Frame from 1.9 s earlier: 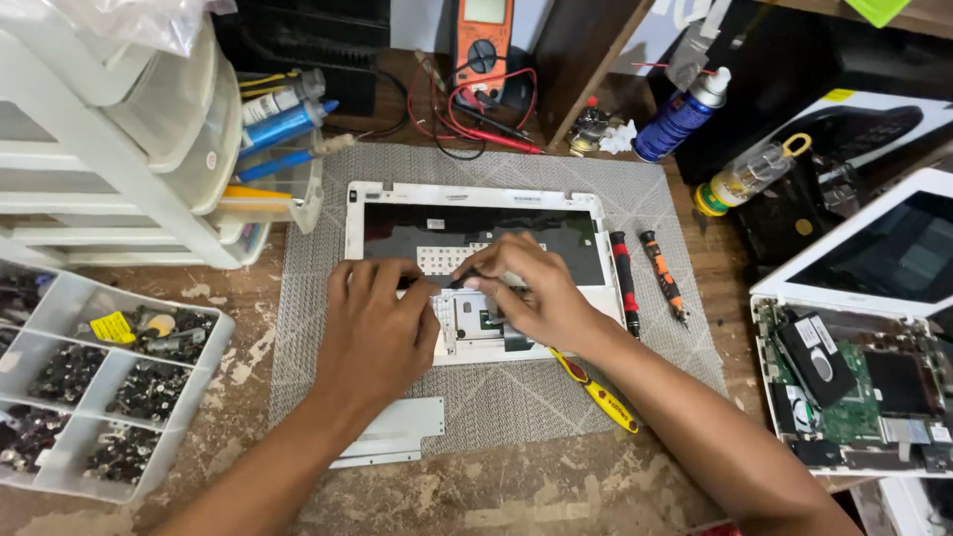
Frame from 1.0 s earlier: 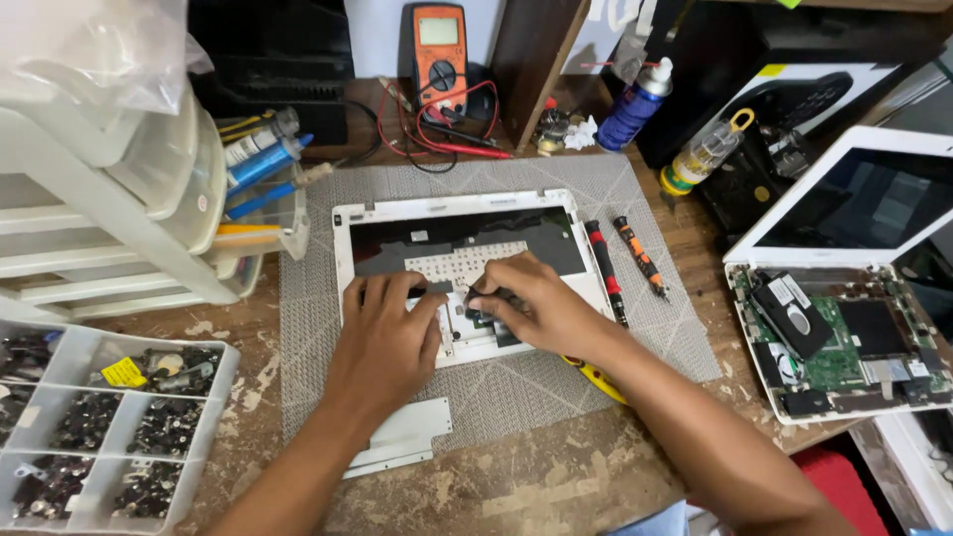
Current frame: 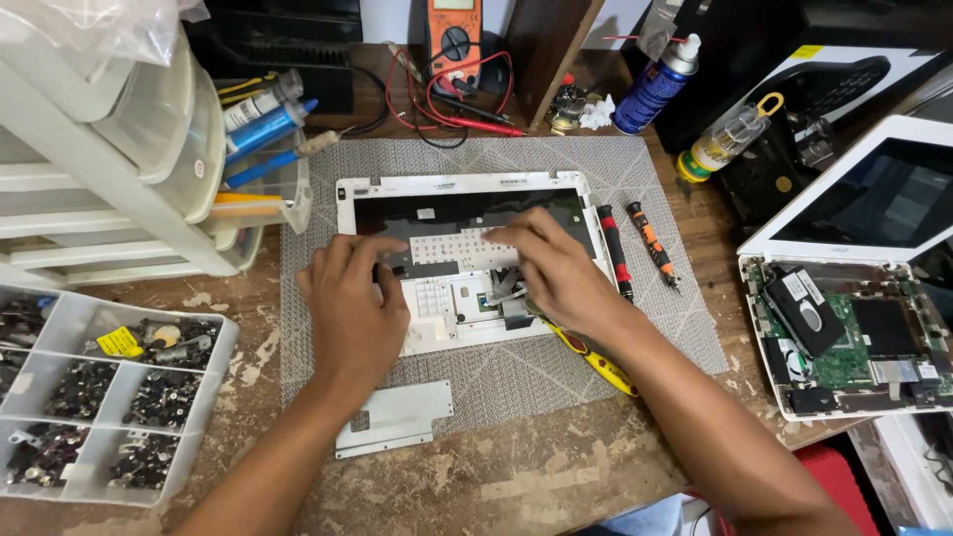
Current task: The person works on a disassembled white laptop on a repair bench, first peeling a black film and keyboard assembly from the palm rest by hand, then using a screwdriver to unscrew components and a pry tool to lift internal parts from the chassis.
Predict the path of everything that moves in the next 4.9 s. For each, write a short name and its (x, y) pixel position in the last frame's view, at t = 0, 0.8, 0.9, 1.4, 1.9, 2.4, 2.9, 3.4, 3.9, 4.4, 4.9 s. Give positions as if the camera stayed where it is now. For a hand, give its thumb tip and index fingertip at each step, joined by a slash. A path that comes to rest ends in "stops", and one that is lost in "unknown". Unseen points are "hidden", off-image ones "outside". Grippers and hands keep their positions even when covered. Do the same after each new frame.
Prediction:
yellow-handled screwdriver: (602, 365) (602, 365) (602, 365) (602, 365) (602, 365) (602, 365) (588, 382) stops
left hand: (379, 278)/(402, 256) (422, 290)/(419, 289) (424, 289)/(417, 288) (427, 281)/(415, 275) (426, 267)/(415, 266) (429, 269)/(419, 271) (420, 251)/(413, 247) (411, 258)/(403, 256) (410, 265)/(407, 264) (412, 272)/(409, 275) (402, 265)/(404, 266)
right hand: (520, 250)/(485, 240) (477, 276)/(478, 283) (476, 277)/(479, 282) (473, 278)/(474, 283) (484, 281)/(478, 280) (484, 282)/(483, 285) (484, 278)/(483, 274) (460, 264)/(458, 264) (459, 253)/(453, 249) (446, 252)/(440, 254) (443, 272)/(439, 270)

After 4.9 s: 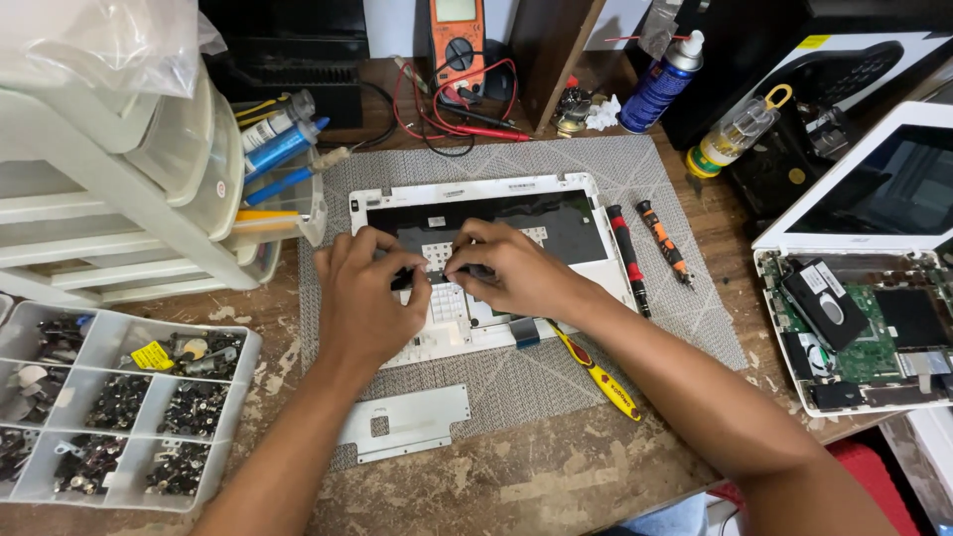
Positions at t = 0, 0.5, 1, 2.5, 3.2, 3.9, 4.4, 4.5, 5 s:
right hand: (456, 278)/(452, 276) (459, 279)/(451, 277) (454, 280)/(450, 276) (457, 276)/(453, 275) (476, 278)/(466, 273) (471, 272)/(462, 270) (479, 277)/(457, 280) stops

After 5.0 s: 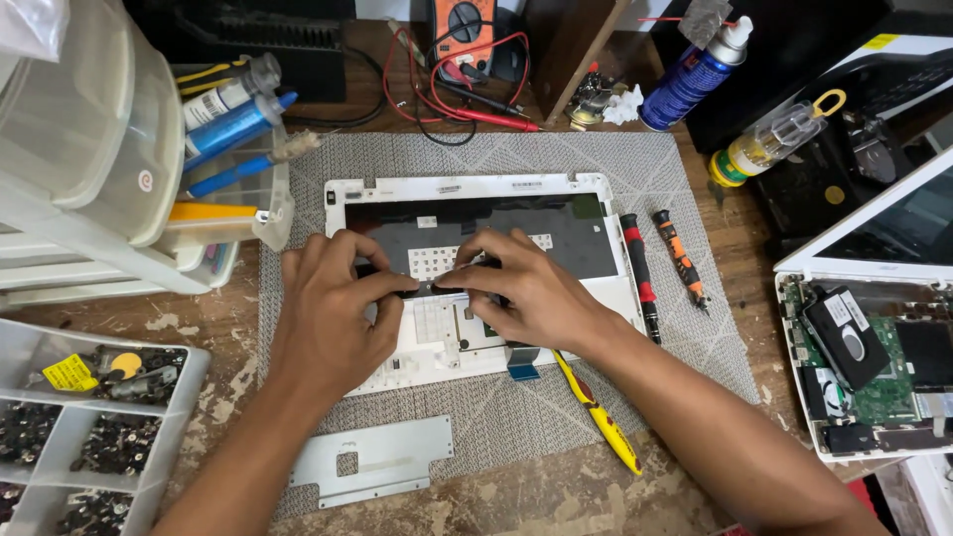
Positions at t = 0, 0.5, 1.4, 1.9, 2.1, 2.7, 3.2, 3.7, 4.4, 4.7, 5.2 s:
left hand: (382, 290)/(405, 297) (383, 292)/(408, 299) (366, 282)/(384, 302) (368, 282)/(386, 300) (367, 282)/(387, 298) (365, 282)/(385, 295) (370, 281)/(388, 292) (370, 283)/(390, 294) (370, 283)/(392, 290) (369, 283)/(393, 290) (370, 284)/(390, 297)

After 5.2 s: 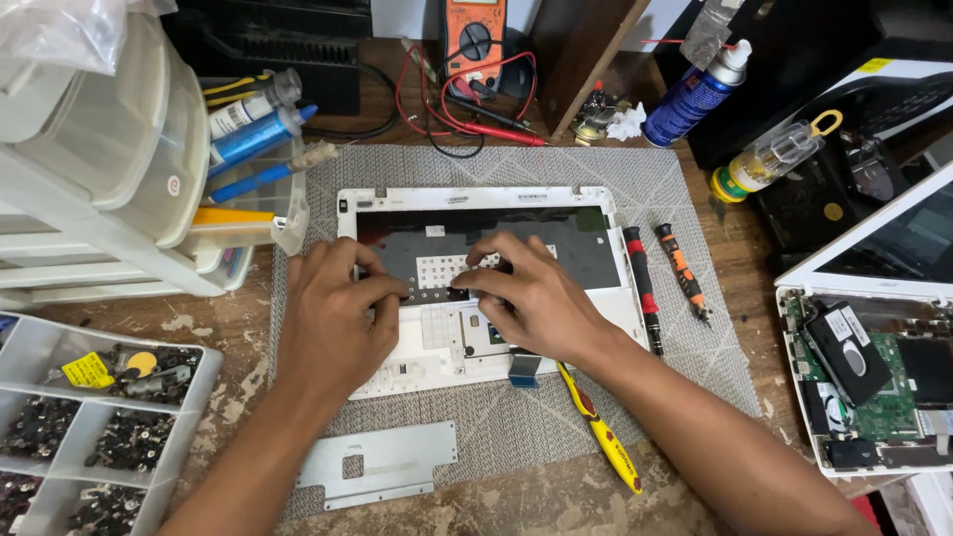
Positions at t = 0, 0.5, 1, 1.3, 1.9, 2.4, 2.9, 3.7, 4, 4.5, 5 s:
left hand: (379, 289)/(398, 303) (379, 289)/(400, 303) (380, 293)/(400, 311) (379, 292)/(398, 312) (385, 292)/(407, 302) (393, 299)/(417, 308) (394, 298)/(418, 304) (401, 307)/(426, 302) stops

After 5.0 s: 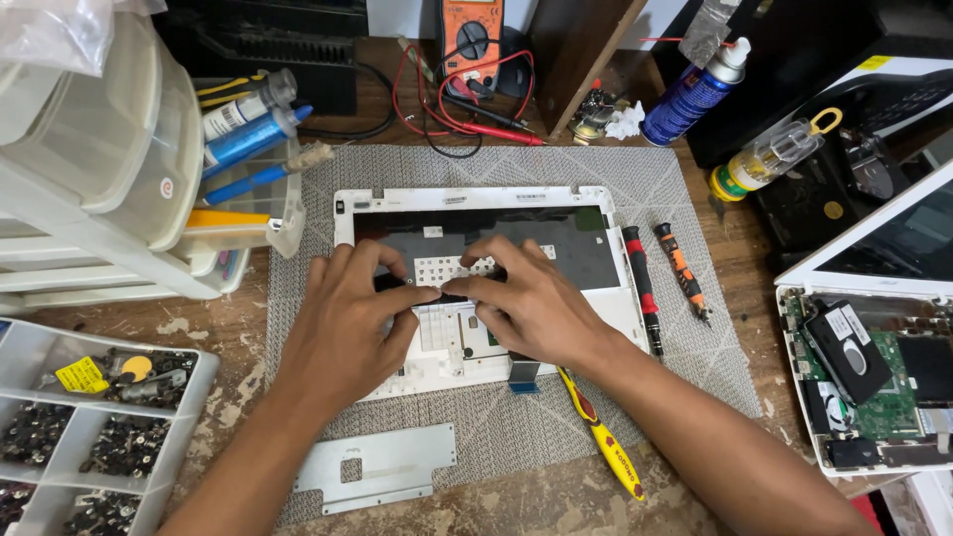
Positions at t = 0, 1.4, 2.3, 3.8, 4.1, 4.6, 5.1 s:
left hand: (399, 309)/(428, 307) (396, 306)/(425, 305) (395, 299)/(417, 310) (384, 294)/(401, 309) (384, 293)/(404, 309) (385, 296)/(404, 311) (382, 291)/(404, 300)

